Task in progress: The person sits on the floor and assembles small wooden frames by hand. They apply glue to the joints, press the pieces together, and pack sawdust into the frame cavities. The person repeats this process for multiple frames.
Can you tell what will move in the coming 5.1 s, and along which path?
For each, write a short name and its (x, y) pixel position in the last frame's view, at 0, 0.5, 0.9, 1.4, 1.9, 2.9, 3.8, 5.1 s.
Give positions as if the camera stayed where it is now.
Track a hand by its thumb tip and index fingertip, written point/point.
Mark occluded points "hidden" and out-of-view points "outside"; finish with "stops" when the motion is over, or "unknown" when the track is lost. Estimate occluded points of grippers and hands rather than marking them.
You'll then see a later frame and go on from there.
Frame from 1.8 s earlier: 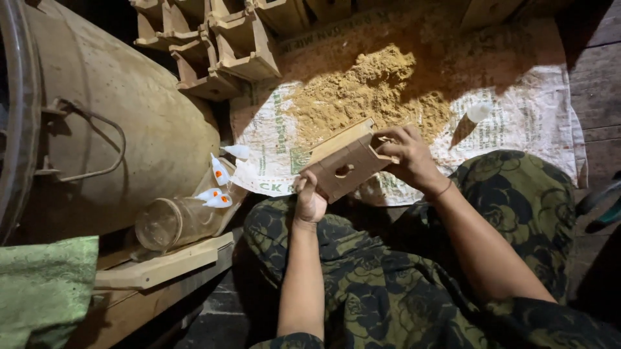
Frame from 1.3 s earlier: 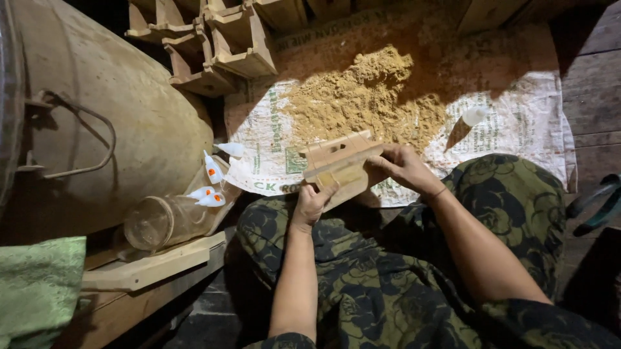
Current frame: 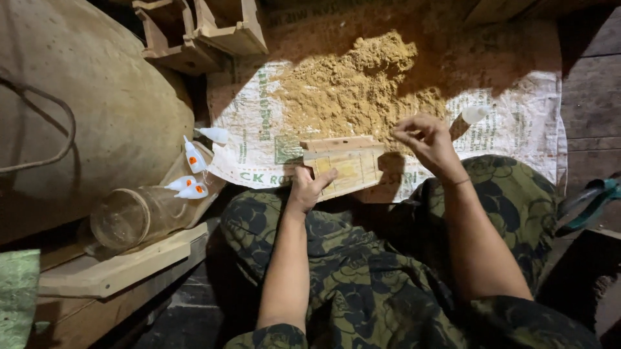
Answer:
small wooden box frame: (343, 166) (340, 165) (340, 164) (340, 163) (342, 163) (343, 162) (340, 155) (340, 150)
left hand: (327, 180)/(319, 162) (343, 174)/(331, 185) (341, 176)/(334, 173) (337, 177)/(329, 176) (337, 173)/(330, 178) (336, 173)/(324, 176) (345, 159)/(317, 177) (339, 163)/(320, 177)
right hand: (389, 137)/(393, 134) (375, 155)/(378, 141) (373, 158)/(375, 139) (376, 138)/(378, 129) (400, 131)/(401, 129) (399, 130)/(404, 129) (382, 113)/(384, 113) (372, 114)/(375, 113)

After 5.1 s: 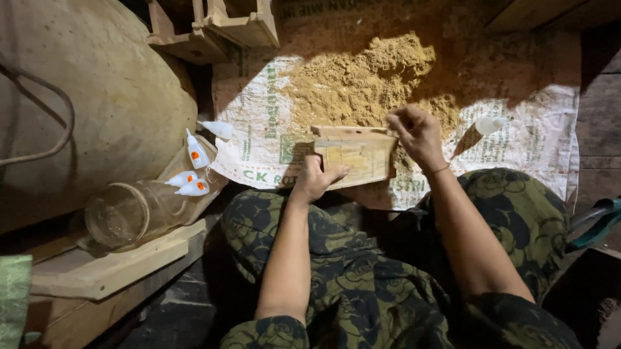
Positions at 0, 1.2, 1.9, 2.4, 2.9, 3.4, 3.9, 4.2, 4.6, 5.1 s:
left hand: (351, 169)/(331, 182) (348, 168)/(334, 177) (355, 175)/(333, 173) (352, 172)/(333, 171) (350, 168)/(330, 169) (352, 169)/(331, 170) (339, 175)/(330, 177) (348, 173)/(337, 172) (345, 174)/(335, 155) (331, 179)/(332, 143)
right hand: (386, 119)/(389, 118) (406, 114)/(404, 105) (361, 147)/(361, 146) (358, 124)/(357, 125) (425, 113)/(420, 108) (364, 130)/(367, 129) (338, 140)/(345, 126) (374, 114)/(372, 109) (419, 111)/(418, 115) (330, 141)/(329, 135)

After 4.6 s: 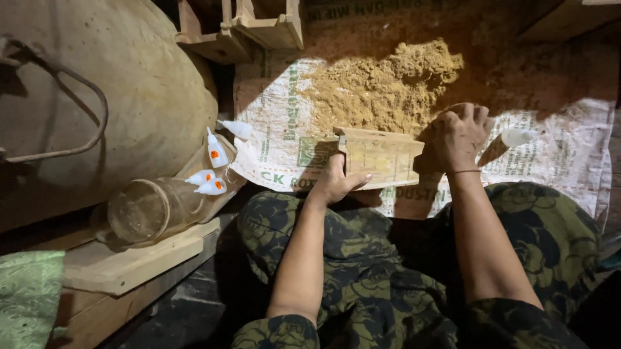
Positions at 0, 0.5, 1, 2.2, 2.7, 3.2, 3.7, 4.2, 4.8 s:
left hand: (365, 180)/(355, 160) (351, 184)/(354, 148) (366, 174)/(345, 173) (352, 181)/(347, 172) (364, 174)/(346, 173) (372, 172)/(350, 170) (372, 172)/(352, 171) (374, 172)/(352, 171) (377, 173)/(356, 170)
right hand: (443, 119)/(442, 122) (352, 146)/(353, 140) (435, 118)/(435, 108) (355, 129)/(355, 125) (437, 120)/(439, 114) (428, 136)/(430, 135) (402, 153)/(411, 131) (408, 130)/(414, 121) (387, 125)/(388, 113)

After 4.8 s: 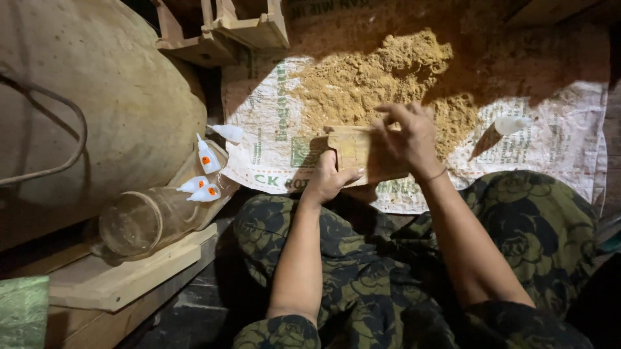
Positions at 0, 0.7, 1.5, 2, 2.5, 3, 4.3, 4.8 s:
left hand: (370, 172)/(348, 170) (350, 177)/(341, 172) (360, 173)/(340, 171) (359, 172)/(342, 172) (362, 170)/(343, 169) (356, 176)/(347, 174) (358, 169)/(338, 168) (367, 170)/(346, 167)
right hand: (378, 122)/(378, 110) (338, 123)/(345, 112) (399, 119)/(402, 118) (416, 101)/(412, 102) (415, 100)/(414, 100) (363, 127)/(360, 124) (428, 120)/(431, 120) (397, 139)/(404, 137)

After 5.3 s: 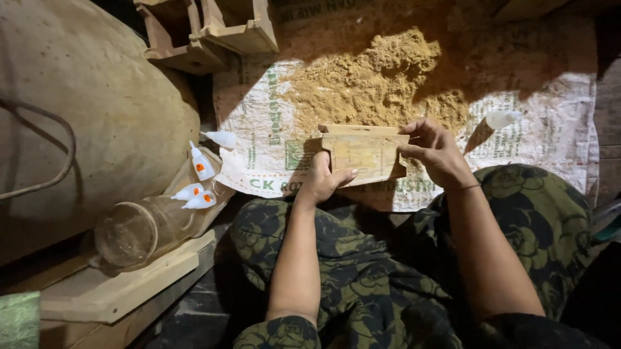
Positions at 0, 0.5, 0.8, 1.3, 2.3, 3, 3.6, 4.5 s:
left hand: (362, 171)/(339, 174) (365, 171)/(341, 176) (363, 170)/(339, 174) (362, 171)/(341, 174) (356, 171)/(338, 173) (358, 174)/(344, 177) (352, 177)/(339, 179) (347, 176)/(338, 176)
right hand: (394, 147)/(403, 130) (399, 149)/(406, 130) (385, 144)/(392, 129) (389, 129)/(393, 116) (378, 136)/(374, 140) (348, 163)/(352, 140) (355, 156)/(355, 138) (363, 127)/(360, 122)

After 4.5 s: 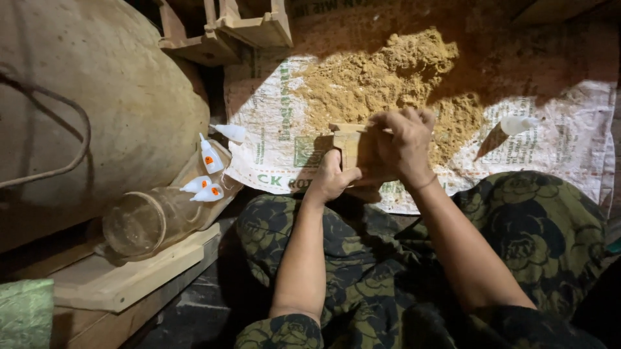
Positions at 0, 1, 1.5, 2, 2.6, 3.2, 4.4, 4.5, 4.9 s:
white plastic glue bottle: (515, 125) (515, 125) (515, 125) (515, 125) (515, 125) (485, 141) (387, 195) stops
left hand: (358, 176)/(348, 176) (367, 171)/(346, 169) (352, 174)/(346, 173) (349, 178)/(340, 171) (356, 170)/(343, 161) (365, 177)/(357, 169) (364, 182)/(352, 162) (371, 184)/(355, 159) (366, 186)/(351, 160)
right hand: (375, 127)/(373, 122) (413, 111)/(415, 112) (361, 141)/(355, 129) (352, 125)/(351, 123) (500, 138)/(534, 131) (473, 144)/(478, 143) (383, 202)/(391, 191) (382, 202)/(390, 192) (389, 200)/(392, 188)

